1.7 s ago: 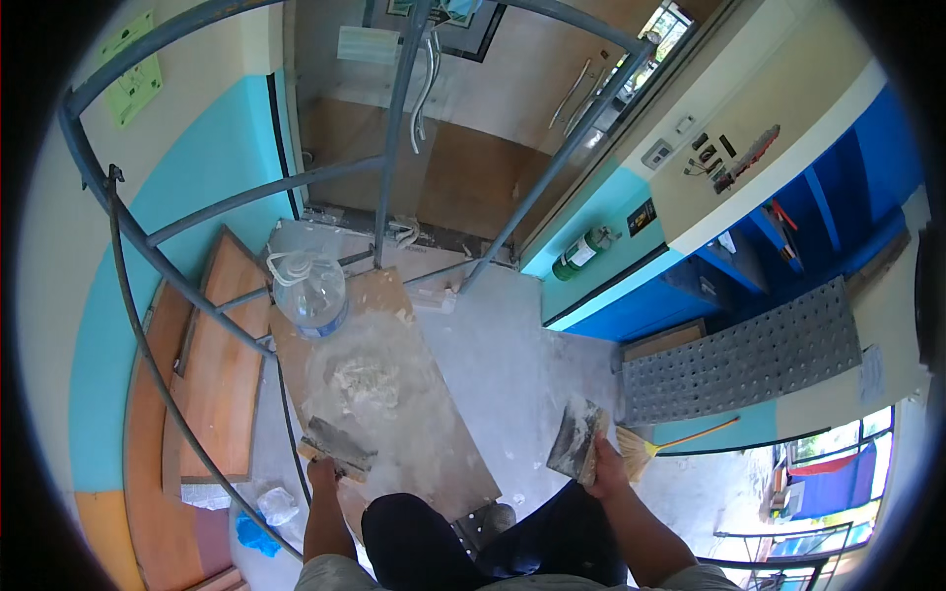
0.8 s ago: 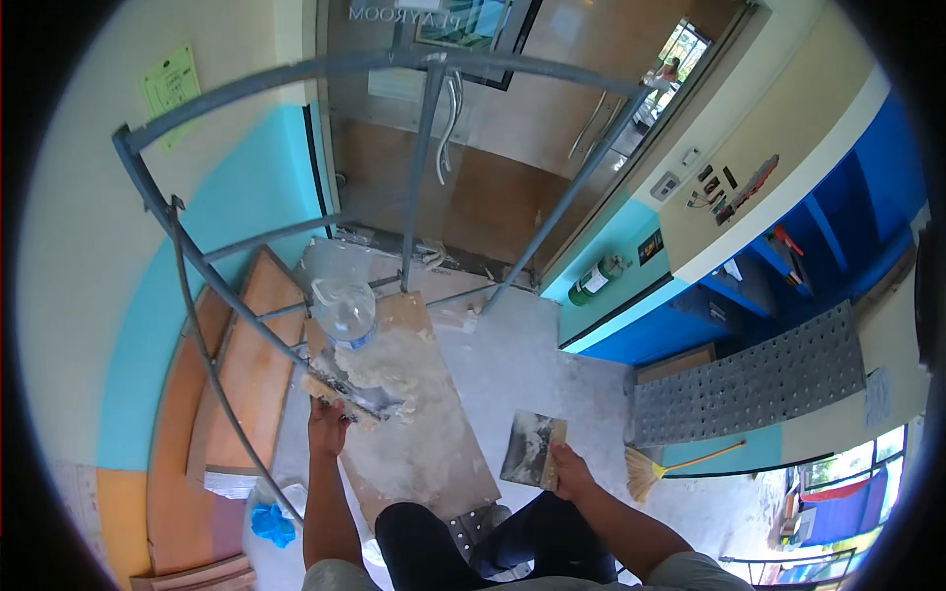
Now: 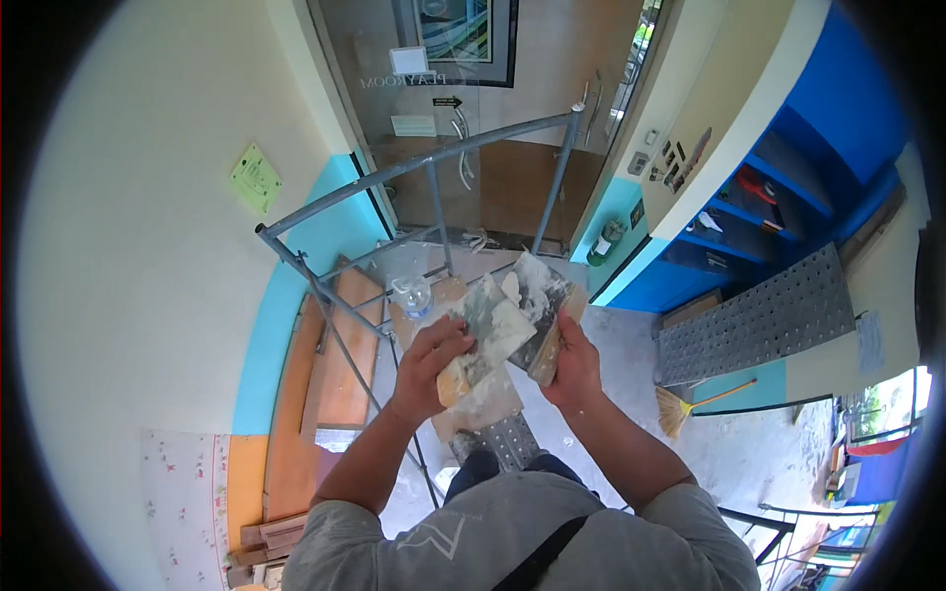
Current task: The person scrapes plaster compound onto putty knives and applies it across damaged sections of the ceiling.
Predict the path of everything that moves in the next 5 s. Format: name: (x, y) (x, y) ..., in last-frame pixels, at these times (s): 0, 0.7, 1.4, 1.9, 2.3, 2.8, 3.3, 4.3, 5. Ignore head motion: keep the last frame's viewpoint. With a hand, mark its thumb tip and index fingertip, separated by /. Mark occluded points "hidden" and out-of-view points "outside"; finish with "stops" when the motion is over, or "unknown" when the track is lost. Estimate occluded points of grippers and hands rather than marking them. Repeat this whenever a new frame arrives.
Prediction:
wide putty knife with wooden handle: (480, 337) (532, 362) (610, 449) (532, 412) (502, 419) (512, 409) (638, 478) outside (612, 574)
smaller putty knife with wooden handle: (544, 318) (686, 395) (682, 512) (705, 550) (698, 537) (694, 532) (737, 468) (668, 477) (631, 474)
left hand: (475, 373)/(471, 342) (520, 394)/(524, 374) (634, 425)/(628, 417) (547, 398)/(534, 385) (512, 408)/(492, 387) (516, 401)/(502, 381) (604, 491)/(634, 487) outside outside/(606, 580)
right hand: (563, 312)/(545, 303) (718, 393)/(691, 377) (708, 513)/(694, 501) (720, 561)/(715, 544) (715, 545)/(706, 532) (708, 542)/(699, 530) (751, 479)/(745, 459) (698, 483)/(685, 449) (662, 468)/(642, 444)

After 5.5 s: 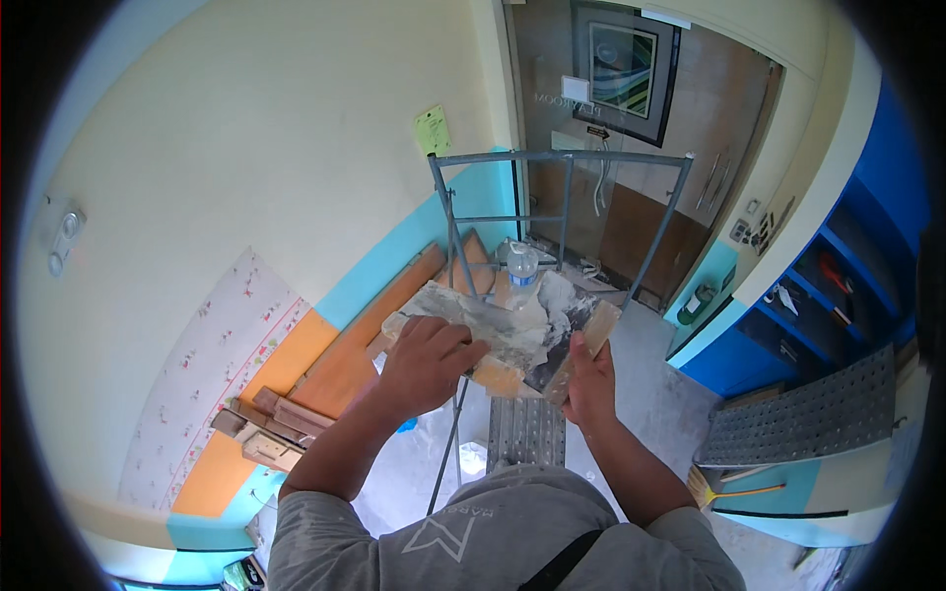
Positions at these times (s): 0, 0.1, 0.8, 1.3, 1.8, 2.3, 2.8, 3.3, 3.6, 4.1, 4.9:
wide putty knife with wooden handle: (466, 334) (469, 334) (365, 221) hidden hidden hidden hidden (170, 364) (330, 397) (285, 327) hidden
smaller putty knife with wooden handle: (565, 334) (567, 333) (514, 355) (500, 351) (487, 347) (475, 344) (462, 347) (420, 337) (432, 333) (389, 366) (410, 350)
left hand: (462, 360)/(483, 346) (464, 363)/(484, 349) (370, 247)/(351, 237) unknown
right hand: (579, 335)/(576, 321) (580, 334)/(577, 320) (540, 340)/(519, 337) (566, 341)/(562, 348) (520, 336)/(516, 346) (514, 340)/(505, 347) (493, 334)/(474, 334) (440, 329)/(422, 323) (446, 337)/(444, 315) (408, 358)/(400, 342) (431, 341)/(431, 352)

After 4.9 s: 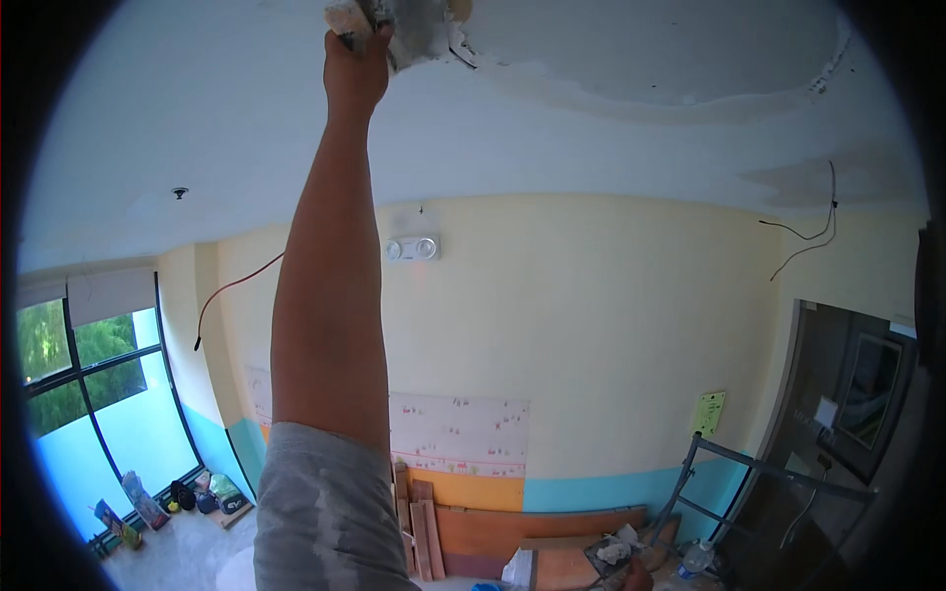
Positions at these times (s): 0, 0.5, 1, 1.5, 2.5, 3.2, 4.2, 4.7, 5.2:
wide putty knife with wooden handle: (396, 27) (323, 41) outside outside (531, 415) (556, 518) (372, 203) outside outside
smaller putty knife with wooden handle: (618, 551) (616, 559) (607, 562) (611, 563) (614, 557) (654, 526) (541, 488) (524, 480) (518, 493)
left hand: (392, 27)/(355, 30) (320, 50)/(289, 64) outside outside (520, 371)/(515, 366) (543, 521)/(538, 502) (373, 229)/(345, 206) outside outside
right hand: (634, 555)/(630, 561) (633, 564)/(629, 568) (622, 563)/(619, 567) (630, 569)/(619, 564) (638, 557)/(619, 548) (663, 534)/(667, 524) (549, 501)/(550, 490) (535, 488)/(536, 478) (526, 497)/(523, 483)

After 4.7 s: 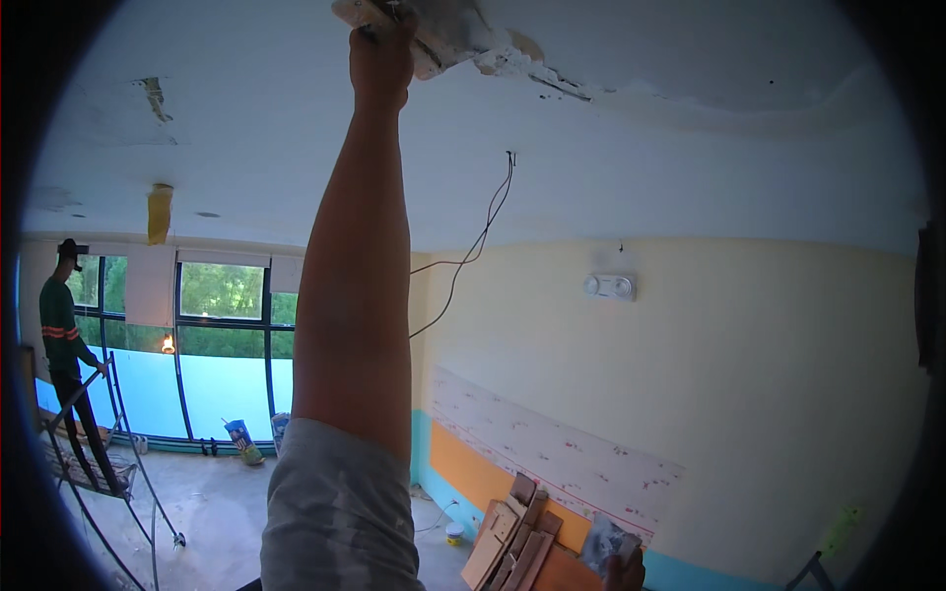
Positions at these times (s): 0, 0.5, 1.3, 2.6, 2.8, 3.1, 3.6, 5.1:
wide putty knife with wooden handle: (421, 30) (345, 48) outside (380, 394) (452, 562) (431, 588) (403, 521) (274, 6)
smaller putty knife with wooden handle: (609, 547) (592, 556) (551, 564) (519, 566) outside (482, 586) (495, 557) (469, 547)
left hand: (414, 17)/(391, 19) (340, 52)/(309, 67) outside/(222, 2) (359, 394)/(346, 388) (441, 542)/(429, 553) (434, 570)/(417, 576) (395, 543)/(386, 531) (273, 11)/(246, 3)
right hand: (612, 560)/(623, 550) (596, 565)/(604, 550) (559, 572)/(567, 554) (527, 582)/(522, 565) (496, 583)/(473, 577) (506, 574)/(491, 566) (515, 552)/(503, 547) (476, 554)/(482, 537)

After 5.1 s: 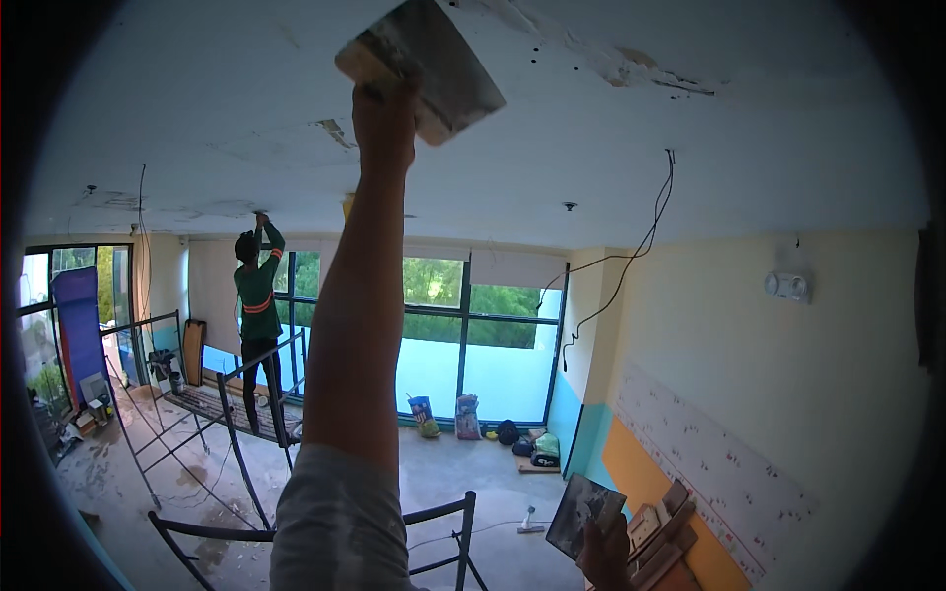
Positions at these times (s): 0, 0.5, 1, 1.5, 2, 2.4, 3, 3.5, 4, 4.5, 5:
wide putty knife with wooden handle: (420, 69) (456, 27) (457, 15) (535, 382) outside outside hidden hidden hidden hidden hidden
smaller putty knife with wooden handle: (587, 519) (597, 518) (612, 535) (647, 537) outside hidden hidden hidden hidden hidden hidden
left hand: (421, 76)/(394, 68) (448, 23)/(418, 33) (444, 15)/(417, 10) (535, 400)/(537, 395) (633, 576)/(633, 577) outside unknown
right hand: (590, 526)/(603, 513) (598, 527)/(613, 519) (610, 545)/(621, 530) (646, 556)/(651, 531) outside unknown

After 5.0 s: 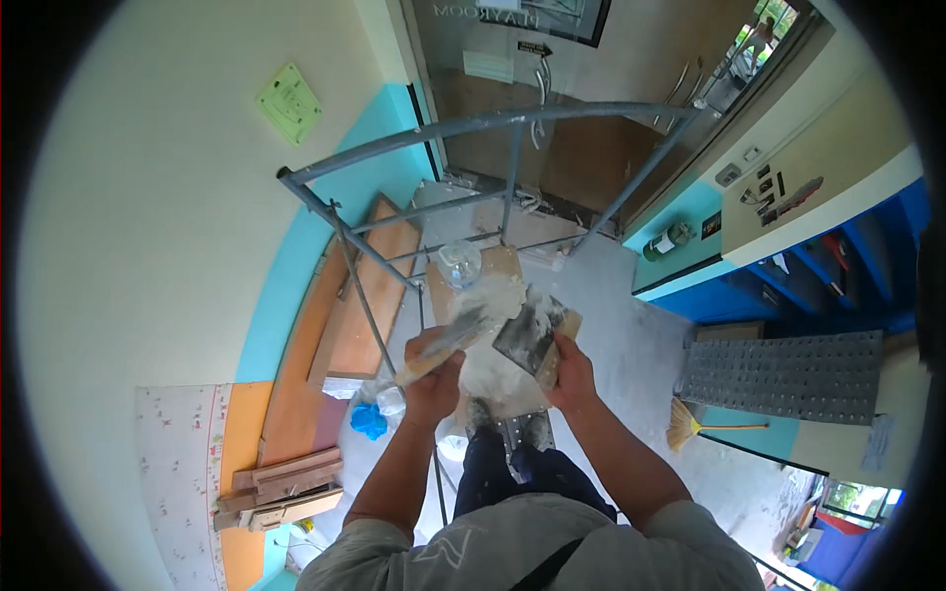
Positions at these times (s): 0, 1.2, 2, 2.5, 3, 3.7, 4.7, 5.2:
wide putty knife with wooden handle: (448, 343) (263, 512) outside outside outside hidden hidden hidden
smaller putty knife with wooden handle: (537, 335) (372, 423) outside outside outside outside hidden hidden
left hand: (453, 352)/(441, 334) (300, 536)/(282, 521) outside outside outside unknown
right hand: (558, 334)/(540, 328) (398, 413)/(364, 402) outside outside outside outside unknown

